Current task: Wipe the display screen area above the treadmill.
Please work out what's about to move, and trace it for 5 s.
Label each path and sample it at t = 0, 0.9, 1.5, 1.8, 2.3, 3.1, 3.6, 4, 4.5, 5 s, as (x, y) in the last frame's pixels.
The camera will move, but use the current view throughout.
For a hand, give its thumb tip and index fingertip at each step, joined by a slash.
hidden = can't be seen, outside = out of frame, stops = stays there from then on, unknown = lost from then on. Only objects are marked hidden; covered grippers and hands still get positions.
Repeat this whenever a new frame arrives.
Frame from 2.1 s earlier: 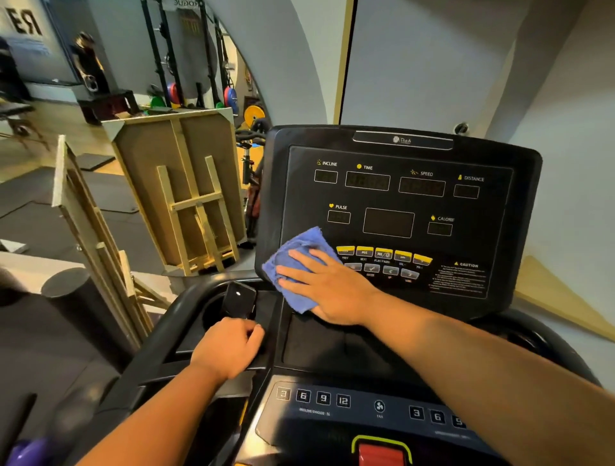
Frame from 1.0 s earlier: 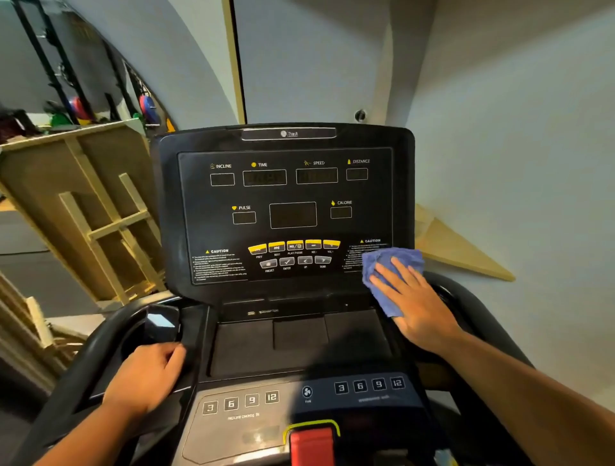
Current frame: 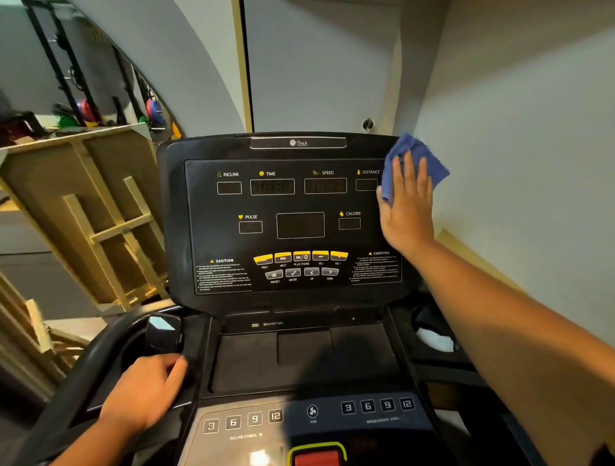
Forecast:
blue microfiber towel: (412, 170) (385, 259) (350, 286) (387, 284) (282, 297) (290, 294) (222, 246) (203, 216) (201, 190) (249, 177)
left hand: (182, 359)/(181, 385) (183, 356)/(177, 385) (182, 358)/(177, 389) (183, 357)/(179, 388) (182, 358)/(175, 388) (180, 358)/(176, 386) (180, 357)/(169, 388) (182, 357)/(168, 388) (182, 354)/(170, 383) (182, 354)/(171, 383)
right hand: (382, 193)/(398, 162) (355, 289)/(363, 249) (364, 319)/(333, 295) (393, 317)/(365, 289) (273, 332)/(255, 300) (292, 326)/(268, 300) (227, 280)/(205, 246) (202, 253)/(180, 212) (198, 226)/(173, 185) (244, 209)/(226, 171)

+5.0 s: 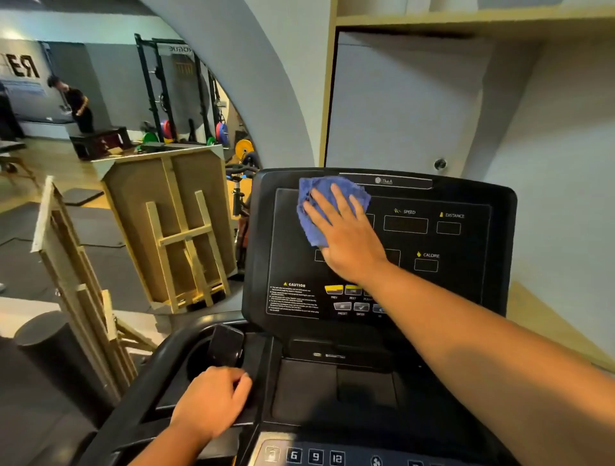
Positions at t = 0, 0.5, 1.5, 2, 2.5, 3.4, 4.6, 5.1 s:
blue microfiber towel: (331, 208) (357, 229) (334, 236) (399, 198) (266, 283) (284, 304) (339, 249) (338, 260)
right hand: (321, 238)/(310, 201) (347, 261)/(336, 221) (334, 267)/(316, 230) (356, 194)/(399, 177) (273, 311)/(250, 277) (292, 337)/(266, 305) (354, 276)/(322, 250) (334, 296)/(319, 255)

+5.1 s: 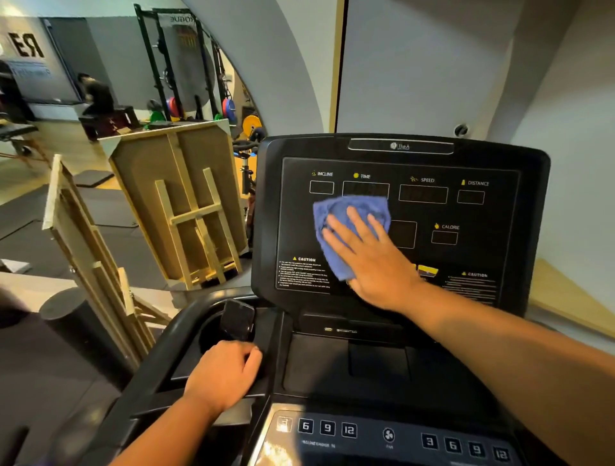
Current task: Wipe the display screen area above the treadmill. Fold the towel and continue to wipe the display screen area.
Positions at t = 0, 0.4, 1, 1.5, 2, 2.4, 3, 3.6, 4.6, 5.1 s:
blue microfiber towel: (350, 233) (377, 242) (375, 268) (453, 162) (430, 282) (503, 184) (433, 324) outside outside outside
left hand: (257, 346)/(246, 374) (257, 344)/(247, 372) (256, 345)/(247, 374) (255, 345)/(245, 372) (256, 345)/(246, 371) (255, 347)/(244, 373) (259, 345)/(254, 366) (365, 428)/(392, 404) outside outside
right hand: (346, 271)/(330, 229) (387, 269)/(358, 239) (375, 302)/(356, 263) (425, 195)/(432, 151) (443, 314)/(413, 281) (471, 218)/(481, 175) (425, 338)/(406, 317) (515, 421)/(454, 420) outside outside

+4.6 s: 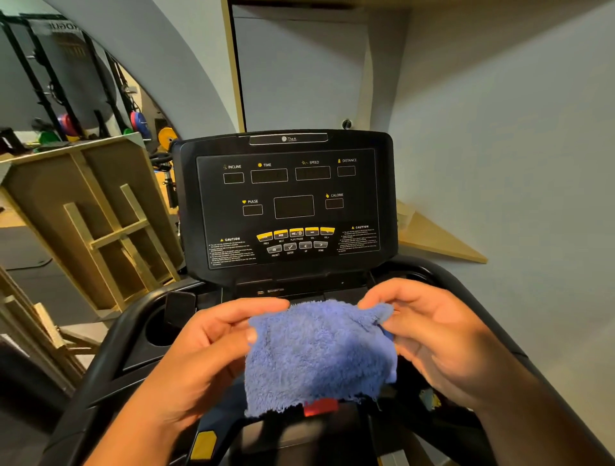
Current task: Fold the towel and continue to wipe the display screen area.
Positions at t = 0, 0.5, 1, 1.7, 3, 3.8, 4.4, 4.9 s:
blue microfiber towel: (320, 356) (327, 391) (310, 364) (317, 335) (348, 312) (349, 204) (349, 167) (343, 163)
left hand: (270, 347)/(286, 309) (271, 375)/(274, 351) (272, 315)/(290, 314) (271, 331)/(274, 305) (308, 244)/(312, 229) (198, 345)/(196, 347) (203, 320)/(202, 335) (202, 323)/(197, 339)
right hand: (372, 321)/(361, 312) (376, 336)/(370, 337) (337, 311)/(316, 320) (347, 335)/(339, 318) (406, 247)/(328, 260) unknown

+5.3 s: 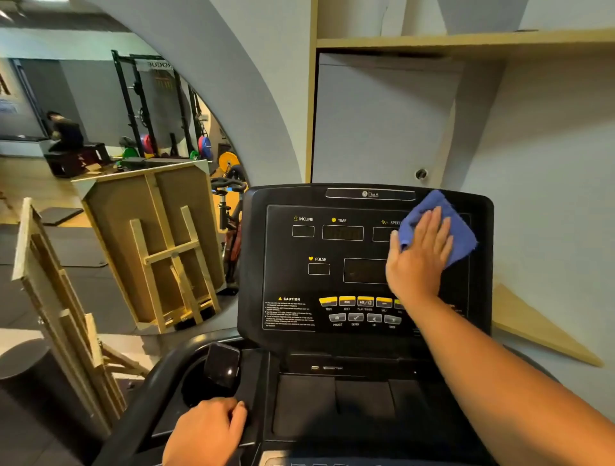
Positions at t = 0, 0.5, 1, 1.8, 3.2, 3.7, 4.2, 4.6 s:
blue microfiber towel: (437, 230) (449, 232) (307, 229) (276, 229) (328, 278) (471, 236) (453, 301) (374, 307)
right hand: (398, 234)/(432, 216) (416, 253)/(438, 222) (268, 250)/(295, 214) (243, 260)/(257, 218) (332, 309)/(318, 272) (431, 246)/(453, 223) (414, 320)/(437, 287) (350, 339)/(356, 295)

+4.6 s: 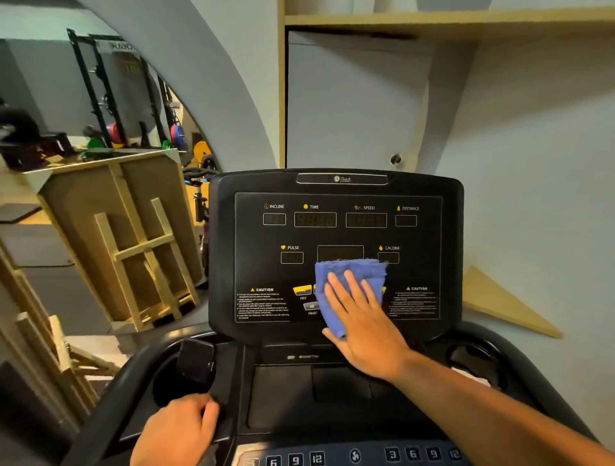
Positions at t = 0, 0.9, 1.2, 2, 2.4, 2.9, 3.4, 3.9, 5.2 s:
blue microfiber towel: (349, 293) (247, 296) (294, 317) (394, 308) (346, 304) (431, 230) (394, 262) (342, 300) (245, 187)
left hand: (216, 393)/(214, 407) (214, 392)/(209, 408) (212, 394)/(206, 414) (210, 399)/(209, 429) (213, 399)/(214, 429) (216, 393)/(222, 415) (216, 391)/(220, 409) (214, 393)/(213, 412) (212, 394)/(204, 418)
right hand: (325, 327)/(331, 282) (250, 338)/(229, 297) (306, 354)/(279, 323) (400, 343)/(374, 306) (346, 341)/(328, 304) (395, 247)/(412, 219) (370, 290)/(372, 251) (343, 337)/(323, 298) (232, 218)/(218, 181)

